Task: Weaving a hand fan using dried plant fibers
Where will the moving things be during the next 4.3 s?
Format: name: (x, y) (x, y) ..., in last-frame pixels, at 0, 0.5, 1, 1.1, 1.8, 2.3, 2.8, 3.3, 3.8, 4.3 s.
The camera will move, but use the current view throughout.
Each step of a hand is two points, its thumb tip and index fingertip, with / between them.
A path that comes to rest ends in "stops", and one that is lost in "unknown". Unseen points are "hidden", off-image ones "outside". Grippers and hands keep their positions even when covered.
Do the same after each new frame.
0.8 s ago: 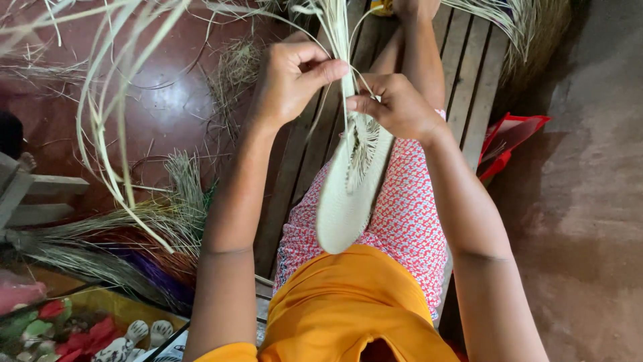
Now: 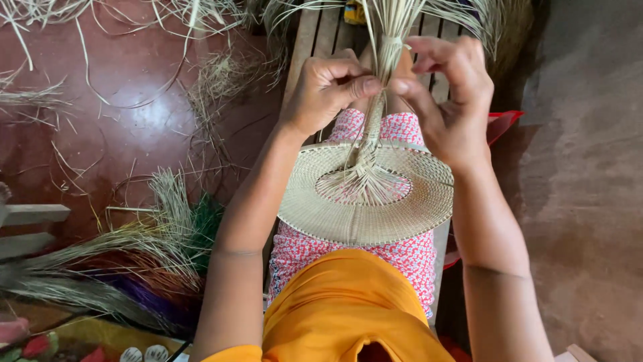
woven straw hand fan: (365, 169) (369, 168) (379, 181) (380, 182) (393, 160) (401, 154) (407, 154) (406, 154) (405, 153) (395, 159)
left hand: (379, 86)/(372, 92) (387, 85)/(379, 91) (403, 101)/(374, 116) (405, 100)/(374, 116) (419, 62)/(407, 78) (431, 65)/(415, 80) (447, 76)/(440, 78) (441, 75)/(422, 88) (436, 85)/(418, 83) (435, 74)/(400, 82)
right hand: (399, 82)/(409, 62) (392, 115)/(387, 107) (419, 112)/(417, 88) (405, 140)/(381, 95) (395, 92)/(407, 87) (447, 47)/(466, 40) (477, 24)/(497, 26) (453, 71)/(463, 86) (455, 92)/(457, 78) (412, 159)/(406, 163)

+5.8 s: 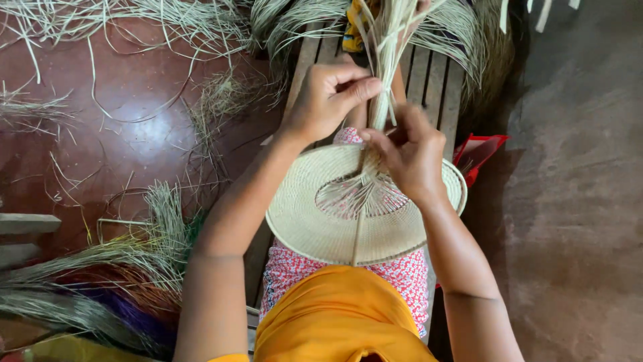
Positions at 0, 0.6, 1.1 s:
woven straw hand fan: (368, 181) (374, 180) (383, 185)
left hand: (380, 85)/(380, 88) (392, 97)/(385, 102) (404, 102)/(390, 113)
right hand: (364, 130)/(391, 112) (393, 123)/(382, 123) (432, 77)/(450, 48)

